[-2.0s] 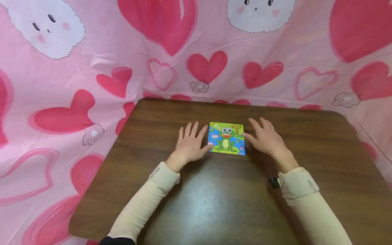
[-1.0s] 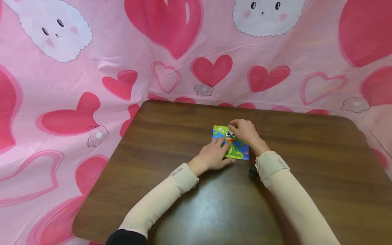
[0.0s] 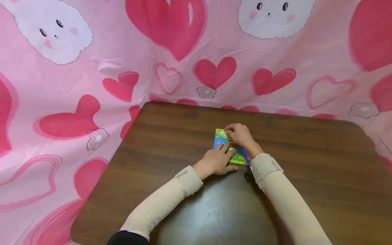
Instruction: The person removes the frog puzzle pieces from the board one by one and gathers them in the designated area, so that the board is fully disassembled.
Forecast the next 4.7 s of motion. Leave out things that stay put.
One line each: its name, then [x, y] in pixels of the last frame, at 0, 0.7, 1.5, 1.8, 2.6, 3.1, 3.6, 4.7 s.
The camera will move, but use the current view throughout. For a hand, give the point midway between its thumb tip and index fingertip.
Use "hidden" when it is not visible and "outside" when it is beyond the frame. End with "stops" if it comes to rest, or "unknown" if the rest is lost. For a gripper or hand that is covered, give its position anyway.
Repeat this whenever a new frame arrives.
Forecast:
green and blue corner puzzle piece: [221, 134] [221, 134] [222, 135] [222, 135] [221, 134] [225, 133] [248, 129] [278, 140]
right hand: [226, 131] [228, 132] [228, 132] [227, 132] [228, 130] [230, 128] [254, 122] [281, 133]

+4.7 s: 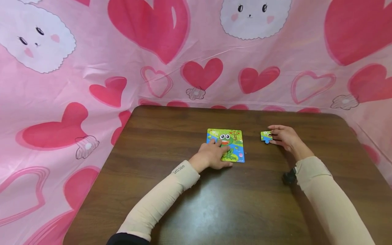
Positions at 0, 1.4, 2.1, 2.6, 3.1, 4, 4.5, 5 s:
right hand: [269, 130] [267, 122] [238, 122] [228, 126] [227, 129] stops

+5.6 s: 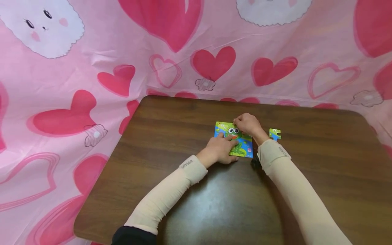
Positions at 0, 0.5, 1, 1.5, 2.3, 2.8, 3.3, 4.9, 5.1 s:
frog eyes puzzle piece: [233, 129] [233, 129] [234, 129] [233, 129] [248, 123] [276, 125] [296, 128] [297, 136] [297, 136]
right hand: [234, 123] [235, 124] [234, 123] [234, 124] [250, 117] [278, 118] [300, 120] [308, 128] [310, 128]

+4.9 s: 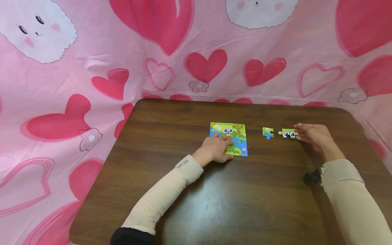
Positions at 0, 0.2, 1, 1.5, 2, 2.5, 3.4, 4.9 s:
right hand: [298, 125] [300, 125] [293, 122] [271, 119] [249, 120] [242, 122] [239, 123] [244, 120]

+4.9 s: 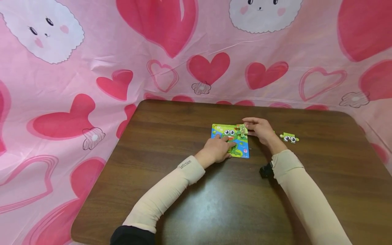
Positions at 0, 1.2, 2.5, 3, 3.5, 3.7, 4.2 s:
green and brown corner puzzle piece: [242, 130] [296, 129] hidden [312, 142] stops
right hand: [246, 122] [301, 122] unknown

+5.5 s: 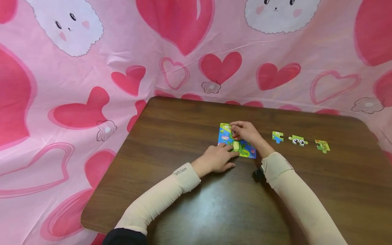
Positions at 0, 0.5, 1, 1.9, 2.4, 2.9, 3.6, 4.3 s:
blue puzzle piece with pink lotus: [225, 137] [225, 137] [225, 137] [225, 137] [225, 137] [225, 137] [225, 137] [238, 133]
right hand: [231, 125] [230, 129] [230, 130] [229, 130] [228, 131] [229, 133] [229, 132] [240, 126]

